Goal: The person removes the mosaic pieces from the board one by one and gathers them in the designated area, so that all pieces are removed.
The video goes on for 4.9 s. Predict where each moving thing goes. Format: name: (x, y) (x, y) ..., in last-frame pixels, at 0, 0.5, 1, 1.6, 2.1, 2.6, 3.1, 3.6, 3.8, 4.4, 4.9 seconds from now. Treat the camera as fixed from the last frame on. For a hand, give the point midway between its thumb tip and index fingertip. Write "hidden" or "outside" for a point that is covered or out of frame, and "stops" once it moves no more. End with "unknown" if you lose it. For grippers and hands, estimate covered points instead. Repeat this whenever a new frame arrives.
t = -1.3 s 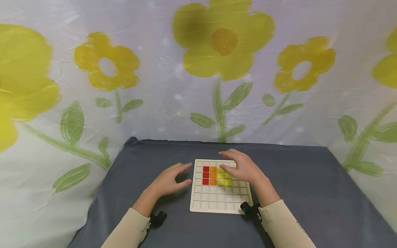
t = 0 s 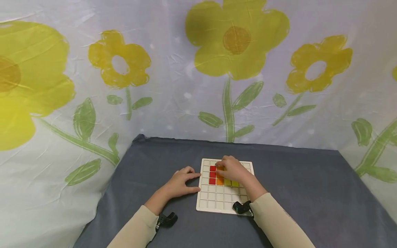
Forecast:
red square mosaic tile: (213, 168) (213, 168) (212, 167) (221, 165) (234, 163) (249, 164) (261, 167) (260, 173) stops
right hand: (210, 168) (210, 169) (209, 166) (218, 164) (230, 163) (245, 164) (256, 167) (256, 172) (256, 173) (256, 170) (251, 163)

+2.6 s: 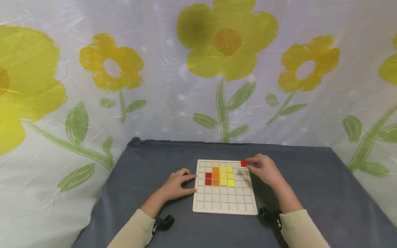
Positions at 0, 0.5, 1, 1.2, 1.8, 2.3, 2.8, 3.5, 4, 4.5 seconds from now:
red square mosaic tile: (244, 163) (255, 166) (255, 172) stops
right hand: (240, 163) (251, 166) (252, 171) (252, 172) (251, 169) (246, 162) (233, 161) (215, 167) (212, 168) (212, 169)

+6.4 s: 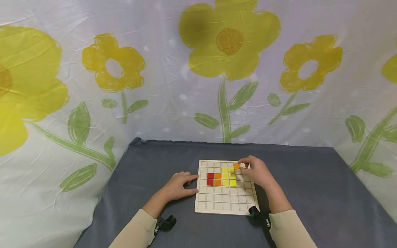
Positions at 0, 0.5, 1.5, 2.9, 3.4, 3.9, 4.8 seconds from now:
orange square mosaic tile: (236, 166) (246, 163) (265, 167) (268, 172) stops
right hand: (233, 165) (243, 163) (261, 166) (260, 163) (245, 159) (231, 160) (221, 168)

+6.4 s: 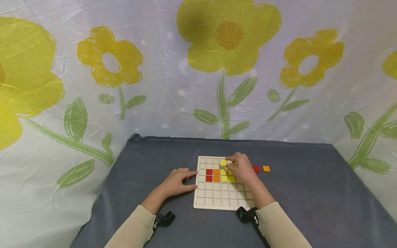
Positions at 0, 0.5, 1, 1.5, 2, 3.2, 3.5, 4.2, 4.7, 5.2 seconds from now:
yellow square mosaic tile: (223, 163) (230, 157) (241, 152) (253, 150) (266, 151) (279, 167) stops
right hand: (220, 162) (226, 157) (238, 153) (250, 150) (262, 150) (275, 165) (275, 167) (274, 163) (262, 155) (247, 154)

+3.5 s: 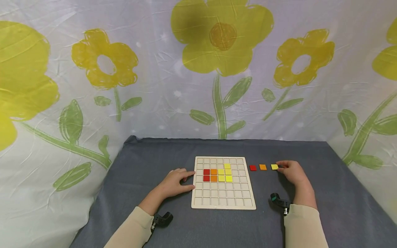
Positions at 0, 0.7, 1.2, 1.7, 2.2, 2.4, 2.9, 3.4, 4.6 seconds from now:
right hand: (272, 166) (270, 162) (258, 154) (243, 154) (231, 157) (228, 159) (223, 166) (223, 165) (225, 162)

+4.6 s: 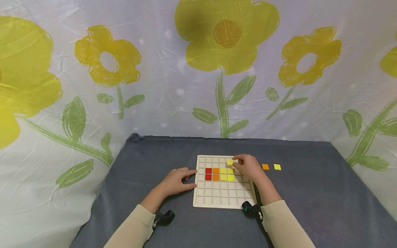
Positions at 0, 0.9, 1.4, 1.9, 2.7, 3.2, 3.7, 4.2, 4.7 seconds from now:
yellow square mosaic tile: (230, 162) (244, 152) (256, 150) (266, 150) (283, 155) (288, 162) (290, 166) stops
right hand: (227, 161) (241, 151) (252, 149) (263, 149) (279, 154) (285, 162) (288, 166) (288, 165) (280, 155)

